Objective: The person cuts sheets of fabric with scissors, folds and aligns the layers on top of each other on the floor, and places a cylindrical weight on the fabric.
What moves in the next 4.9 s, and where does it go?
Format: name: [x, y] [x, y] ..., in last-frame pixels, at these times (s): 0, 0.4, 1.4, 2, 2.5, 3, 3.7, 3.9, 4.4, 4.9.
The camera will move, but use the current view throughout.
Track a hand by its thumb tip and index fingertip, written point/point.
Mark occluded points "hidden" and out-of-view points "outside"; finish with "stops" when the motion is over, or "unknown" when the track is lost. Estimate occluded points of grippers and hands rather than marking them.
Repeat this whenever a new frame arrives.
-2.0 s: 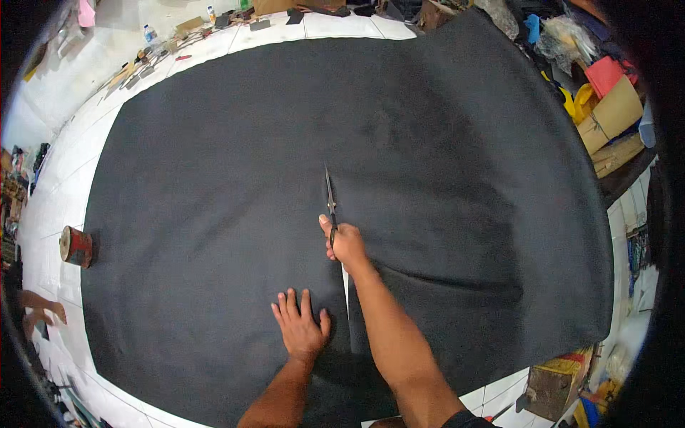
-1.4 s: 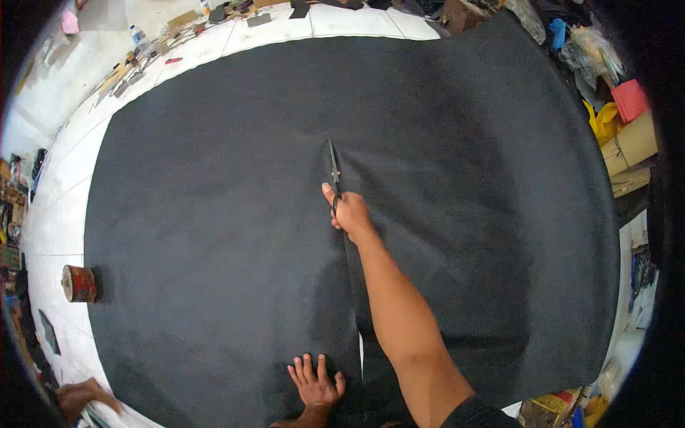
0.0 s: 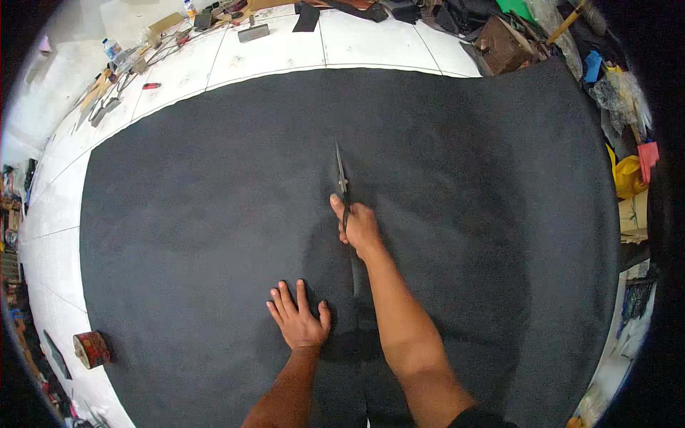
black-handled scissors: [344, 185] [330, 123] hidden [438, 379] outside outside outside stops
black fabric sheet on a roll: [471, 246] [471, 246] [471, 246] [471, 246] [471, 246] [471, 246] [498, 382] [510, 362] [569, 385] [625, 319]
right hand: [333, 199]/[343, 221] [325, 147]/[333, 170] [411, 352]/[438, 331] [424, 371]/[447, 363] outside outside outside outside unknown

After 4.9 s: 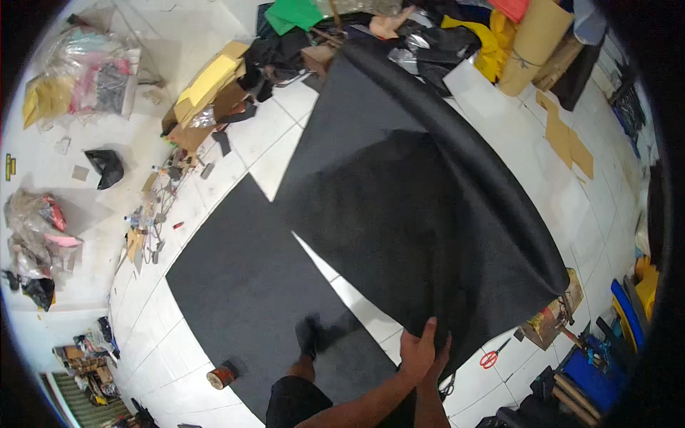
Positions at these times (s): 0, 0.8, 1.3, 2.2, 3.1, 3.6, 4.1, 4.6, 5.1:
black fabric sheet on a roll: [412, 198] [309, 238] [242, 360] [168, 393] [195, 425] [247, 390] [250, 358] [234, 351] [212, 355]
left hand: [427, 315]/[421, 309] [240, 268]/[243, 262] [165, 322]/[173, 311] [125, 357]/[128, 354] [117, 347]/[122, 341] [185, 335]/[191, 332] [205, 324]/[212, 320] [183, 289]/[188, 287] [150, 314]/[151, 307]
right hand: [414, 345]/[445, 329] [344, 427]/[347, 425] outside outside outside [249, 416]/[254, 417] [263, 411]/[268, 411] [269, 422]/[272, 422] outside

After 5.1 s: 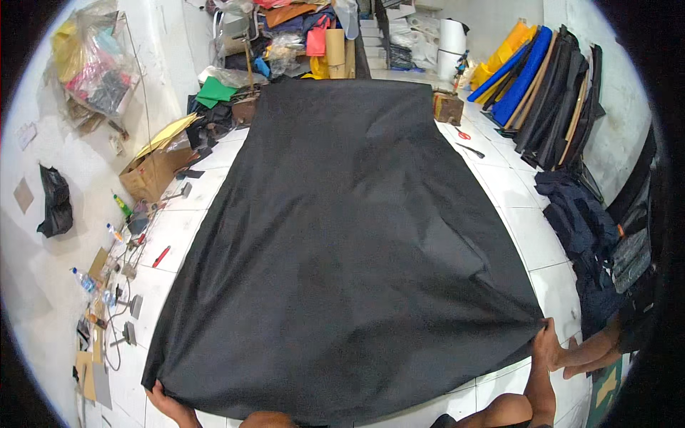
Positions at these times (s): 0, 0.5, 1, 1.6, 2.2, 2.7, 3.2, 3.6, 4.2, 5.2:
black fabric sheet on a roll: [348, 246] [344, 238] [360, 229] [367, 227] [358, 233] [366, 262] [381, 262] [387, 256] [401, 244] [399, 245]
rusty red cylindrical weight: [408, 362] [408, 362] [408, 362] [408, 362] [405, 364] [409, 400] [409, 420] stops
left hand: [156, 381]/[153, 370] [154, 363]/[140, 350] [265, 354]/[263, 361] [283, 345]/[286, 351] [291, 349]/[293, 354] [288, 351]/[290, 357] [277, 359]/[276, 365] [277, 372]/[272, 372] [261, 369]/[262, 378] [258, 374]/[263, 379]
right hand: [540, 328]/[541, 324] [522, 339]/[526, 331] [489, 345]/[490, 336] [485, 337]/[486, 332] [409, 377]/[408, 359] [418, 407]/[421, 393] [415, 408]/[416, 399] [498, 356]/[493, 365] [525, 348]/[521, 357] [519, 353]/[516, 365]

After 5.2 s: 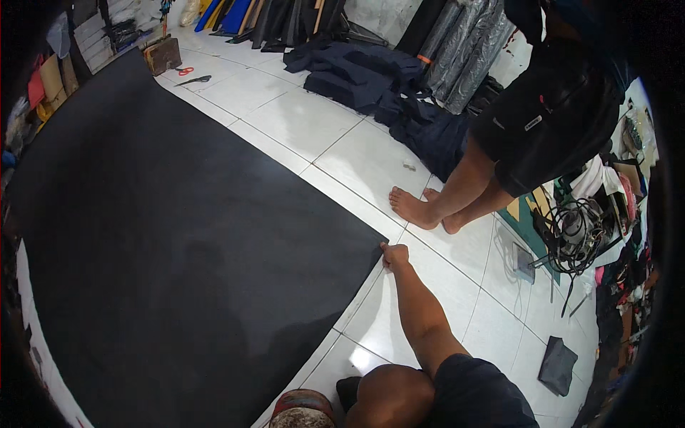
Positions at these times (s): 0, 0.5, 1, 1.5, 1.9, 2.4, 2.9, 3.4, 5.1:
black fabric sheet on a roll: [166, 241] [189, 278] [179, 305] [162, 301] [139, 314] [120, 325] [161, 243] stops
rusty red cylindrical weight: [302, 413] [302, 413] [302, 413] [302, 413] [302, 413] [302, 413] [302, 413] [301, 419] [235, 369]
left hand: outside outside outside outside outside outside outside/[209, 417] outside/[205, 414] outside
right hand: [379, 243]/[386, 256] [375, 248]/[381, 242] [318, 351]/[308, 339] [320, 348]/[309, 338] [333, 346]/[318, 329] [323, 347]/[312, 328] [307, 354]/[306, 334] [323, 427]/[306, 421] [519, 367]/[519, 355]

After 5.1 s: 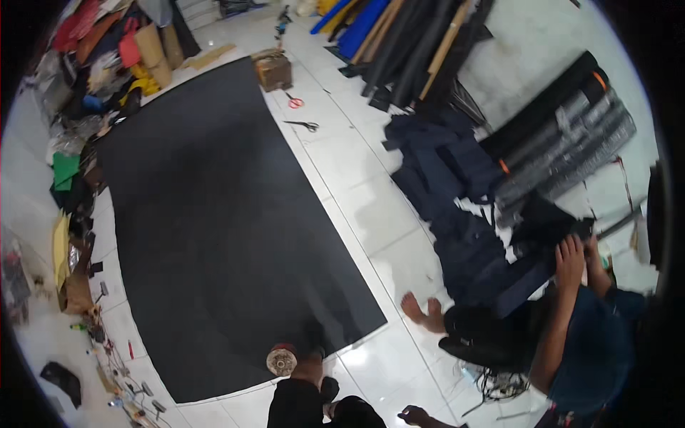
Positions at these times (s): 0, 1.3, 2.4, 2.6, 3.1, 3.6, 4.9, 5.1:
black-handled scissors: [304, 124] [304, 124] [304, 124] [289, 127] [295, 137] [293, 147] [281, 154] [277, 156]
black fabric sheet on a roll: [225, 230] [225, 230] [225, 230] [225, 230] [225, 230] [225, 230] [223, 178] [218, 178]
left hand: outside/[266, 427] [314, 164]/[312, 173] [287, 162]/[281, 162] [286, 162]/[282, 162] [284, 160]/[280, 161] [283, 160]/[281, 160] [287, 161]/[282, 162] [291, 159]/[284, 161]
right hand: [393, 416]/[400, 411] [349, 108]/[351, 110] [305, 131]/[305, 125] [303, 131]/[301, 125] [310, 135]/[311, 135] [305, 146]/[309, 145] [293, 155]/[297, 151] [289, 158]/[294, 155]

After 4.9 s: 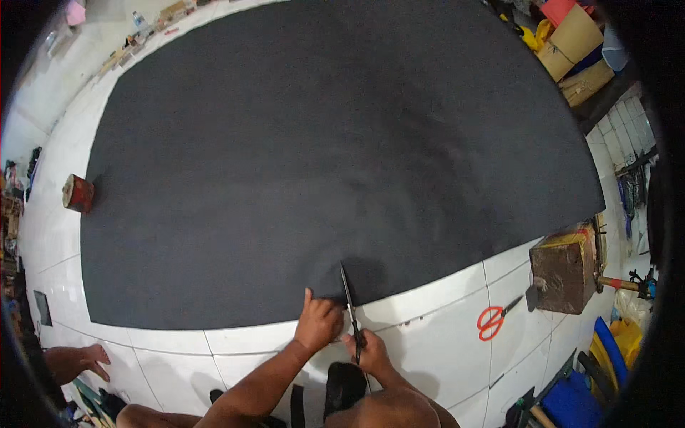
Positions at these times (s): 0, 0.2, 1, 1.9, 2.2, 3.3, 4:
black-handled scissors: [352, 312] [350, 302] [335, 232] [320, 167] [314, 149] [304, 101] [292, 61]
left hand: [340, 320]/[340, 308] [343, 330]/[343, 312] [336, 334]/[342, 312] [342, 336]/[344, 315] [341, 337]/[343, 316] [297, 173]/[278, 156] [299, 192]/[280, 178]
right hand: [345, 338]/[357, 346] [343, 326]/[354, 336] [325, 252]/[337, 271] [313, 183]/[326, 208] [306, 161]/[318, 183] [298, 112]/[308, 130] [285, 71]/[294, 85]

